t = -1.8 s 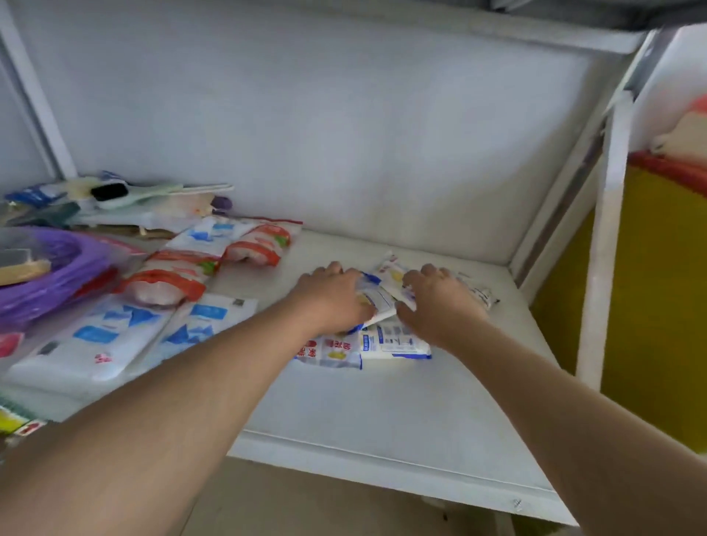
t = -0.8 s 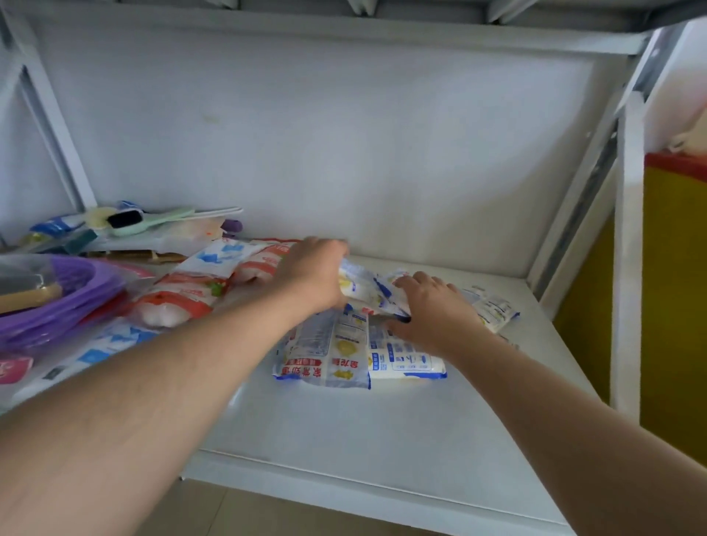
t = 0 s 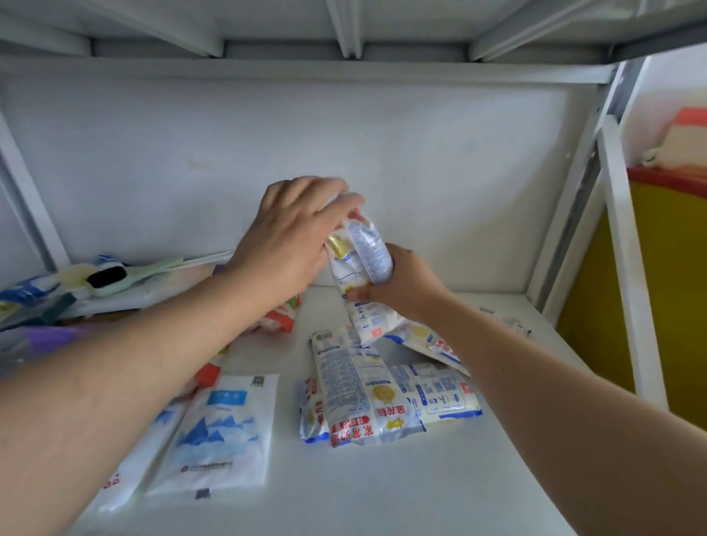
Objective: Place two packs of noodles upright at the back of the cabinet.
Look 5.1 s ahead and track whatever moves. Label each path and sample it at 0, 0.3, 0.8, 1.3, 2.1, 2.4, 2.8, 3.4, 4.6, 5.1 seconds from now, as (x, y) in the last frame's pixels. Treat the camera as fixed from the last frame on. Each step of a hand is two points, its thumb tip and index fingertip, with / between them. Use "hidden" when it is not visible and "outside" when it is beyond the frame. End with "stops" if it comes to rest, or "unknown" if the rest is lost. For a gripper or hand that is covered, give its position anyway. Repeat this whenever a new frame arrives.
blue and white noodle pack: (362, 274) (388, 255) (367, 252) (347, 250) (349, 248) (347, 250) (347, 252) (379, 256) stops
blue and white noodle pack: (429, 344) (429, 344) (429, 344) (429, 344) (429, 344) (429, 344) (429, 344) (473, 360) (454, 261) (441, 258)
left hand: (316, 247)/(354, 199) (373, 299)/(349, 259) (360, 285)/(352, 275) (344, 281)/(338, 267) (343, 278)/(338, 266) (344, 275)/(335, 269) (350, 279)/(332, 268) (438, 327)/(413, 335) (437, 208)/(408, 191) (426, 303)/(417, 286)
right hand: (350, 297)/(366, 268) (367, 271)/(383, 257) (368, 289)/(367, 277) (354, 270)/(354, 263) (352, 270)/(355, 264) (351, 270)/(356, 268) (365, 269)/(379, 262) (420, 300)/(428, 287) (443, 274)/(437, 273) (435, 269)/(428, 268)

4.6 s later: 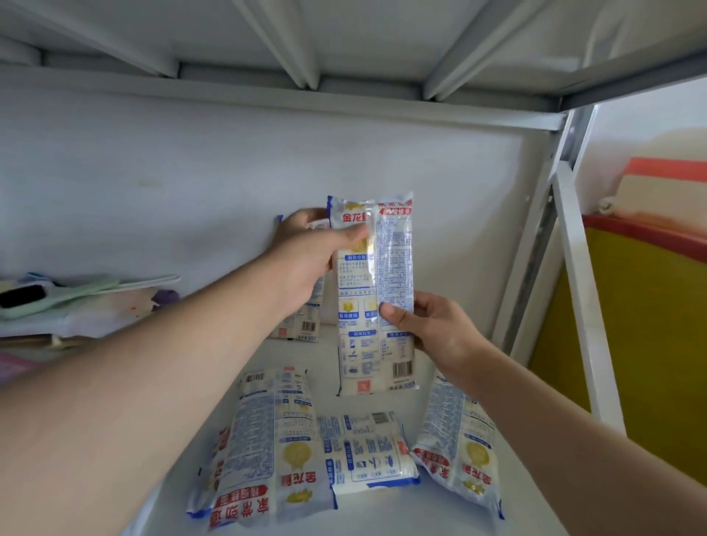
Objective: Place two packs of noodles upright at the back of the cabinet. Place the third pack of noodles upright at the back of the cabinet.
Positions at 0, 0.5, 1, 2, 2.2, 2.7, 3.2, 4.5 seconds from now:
blue and white noodle pack: (373, 294) (370, 292) (350, 291) (341, 284) (338, 284) (333, 285) (354, 270) (354, 270)
blue and white noodle pack: (271, 448) (271, 448) (271, 448) (271, 448) (271, 448) (271, 448) (271, 448) (306, 308)
left hand: (372, 237)/(347, 219) (366, 344)/(359, 324) (352, 334)/(343, 315) (327, 317)/(326, 308) (323, 316)/(323, 305) (317, 316)/(319, 311) (282, 353)/(286, 347) (303, 258)/(300, 247)
right hand: (382, 311)/(380, 310) (375, 306)/(373, 305) (358, 313)/(361, 304) (350, 300)/(354, 295) (346, 298)/(351, 294) (344, 295)/(351, 296) (334, 319)/(358, 315) (312, 292)/(324, 288)

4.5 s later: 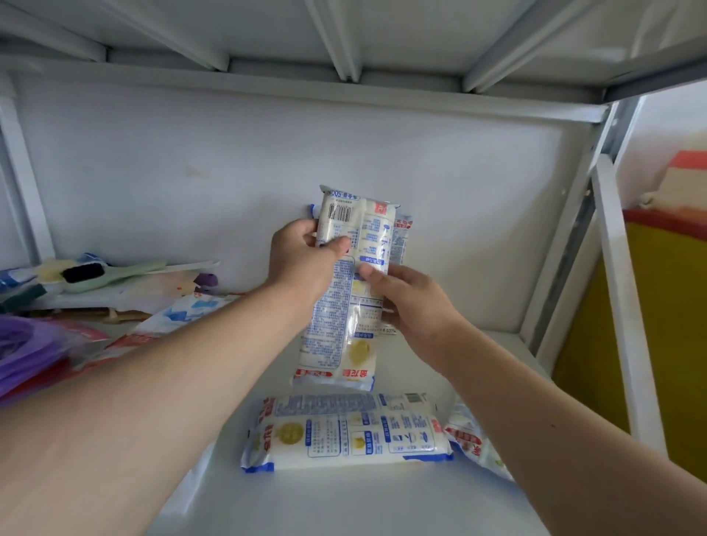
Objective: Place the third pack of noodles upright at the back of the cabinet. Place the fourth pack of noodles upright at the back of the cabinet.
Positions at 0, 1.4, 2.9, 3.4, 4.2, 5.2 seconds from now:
blue and white noodle pack: (346, 290) (446, 278) (436, 278) stops
blue and white noodle pack: (348, 431) (348, 431) (348, 431) (348, 431) (346, 434) (401, 319)
left hand: (348, 241)/(345, 231) (423, 317)/(421, 306) (418, 321)/(416, 280) (402, 323)/(403, 297) (373, 433)/(347, 386) (387, 302)/(358, 237)
right hand: (356, 272)/(363, 272) (447, 307)/(442, 294) (428, 297)/(429, 290) (435, 297)/(451, 288) (375, 363)/(386, 348) (388, 340)/(400, 334)

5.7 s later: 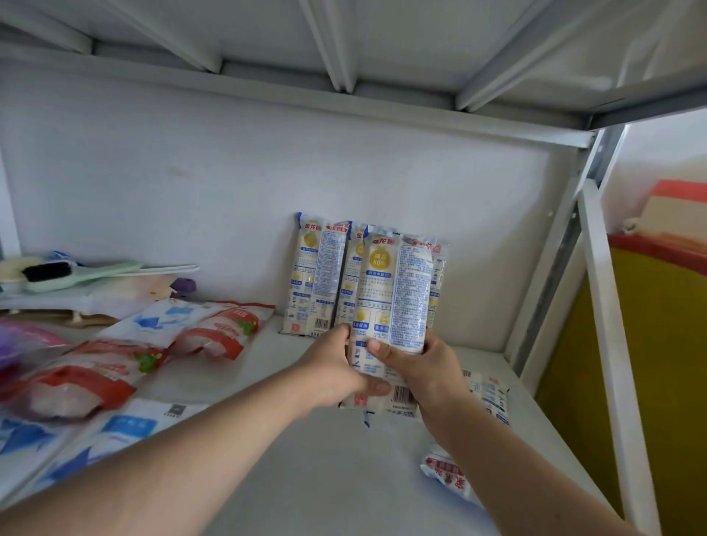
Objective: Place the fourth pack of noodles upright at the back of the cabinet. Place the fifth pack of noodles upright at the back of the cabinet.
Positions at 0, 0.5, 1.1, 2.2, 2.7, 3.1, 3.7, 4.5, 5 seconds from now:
blue and white noodle pack: (390, 320) (396, 302) (403, 309) (475, 292) (461, 305) stops
blue and white noodle pack: (473, 431) (473, 431) (473, 431) (473, 431) (473, 431) (473, 431) (481, 436) (412, 376) (383, 346)
left hand: (389, 392)/(374, 340) (371, 367)/(360, 334) (378, 306)/(393, 283) (460, 350)/(444, 302) (460, 355)/(440, 317) (463, 359)/(447, 322) (488, 414)/(446, 390) (441, 354)/(395, 332) (412, 328)/(384, 308)
right hand: (366, 348)/(377, 332) (372, 335)/(385, 336) (402, 332)/(415, 317) (464, 291)/(463, 293) (457, 306)/(453, 307) (458, 301)/(471, 301) (467, 318)/(485, 322) (428, 319)/(417, 328) (387, 300)/(386, 300)

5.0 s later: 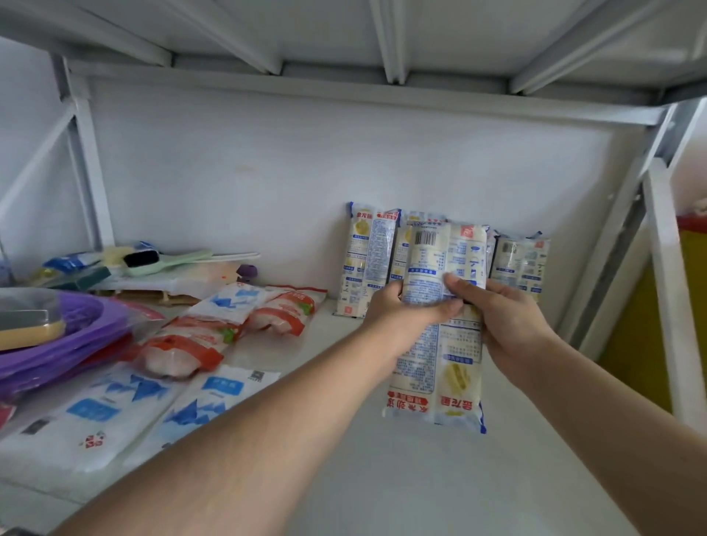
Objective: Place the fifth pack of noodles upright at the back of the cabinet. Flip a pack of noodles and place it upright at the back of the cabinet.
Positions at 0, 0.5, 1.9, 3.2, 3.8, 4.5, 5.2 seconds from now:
blue and white noodle pack: (440, 324) (450, 320) (532, 302) (563, 297) (560, 295) stops
left hand: (471, 307)/(439, 290) (454, 341)/(443, 324) (536, 327)/(515, 308) (551, 372)/(546, 320) (547, 370)/(544, 326) (441, 350)/(431, 319) (358, 347)/(347, 319)
right hand: (445, 282)/(441, 282) (455, 277)/(455, 279) (536, 296)/(534, 295) (554, 295)/(557, 293) (555, 293)/(570, 316) (492, 310)/(515, 301) (373, 322)/(389, 311)

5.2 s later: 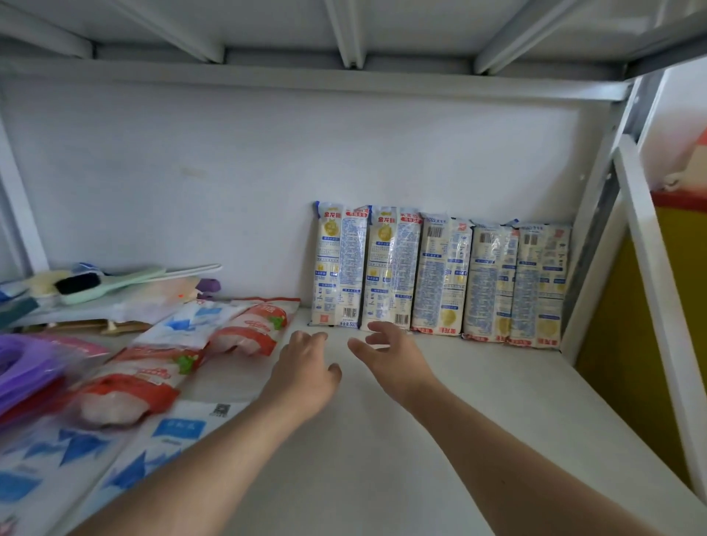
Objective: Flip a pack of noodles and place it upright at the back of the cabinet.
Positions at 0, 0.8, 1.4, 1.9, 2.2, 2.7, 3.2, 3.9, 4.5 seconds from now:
blue and white noodle pack: (340, 265) (338, 261) (328, 267) (338, 282) (339, 283) (346, 250) (371, 287) (344, 264) (339, 286)
left hand: (337, 362)/(322, 331) (347, 307)/(332, 293) (332, 311)/(322, 303) (334, 340)/(323, 321) (342, 341)/(327, 322) (329, 297)/(312, 307) (367, 321)/(345, 302) (340, 295)/(333, 295) (331, 297)/(321, 303)
right hand: (351, 333)/(368, 317) (346, 308)/(351, 298) (344, 305)/(351, 294) (357, 296)/(369, 287) (361, 294)/(372, 283) (311, 283)/(344, 270) (372, 275)/(373, 288) (352, 270)/(363, 264) (348, 297)/(359, 286)

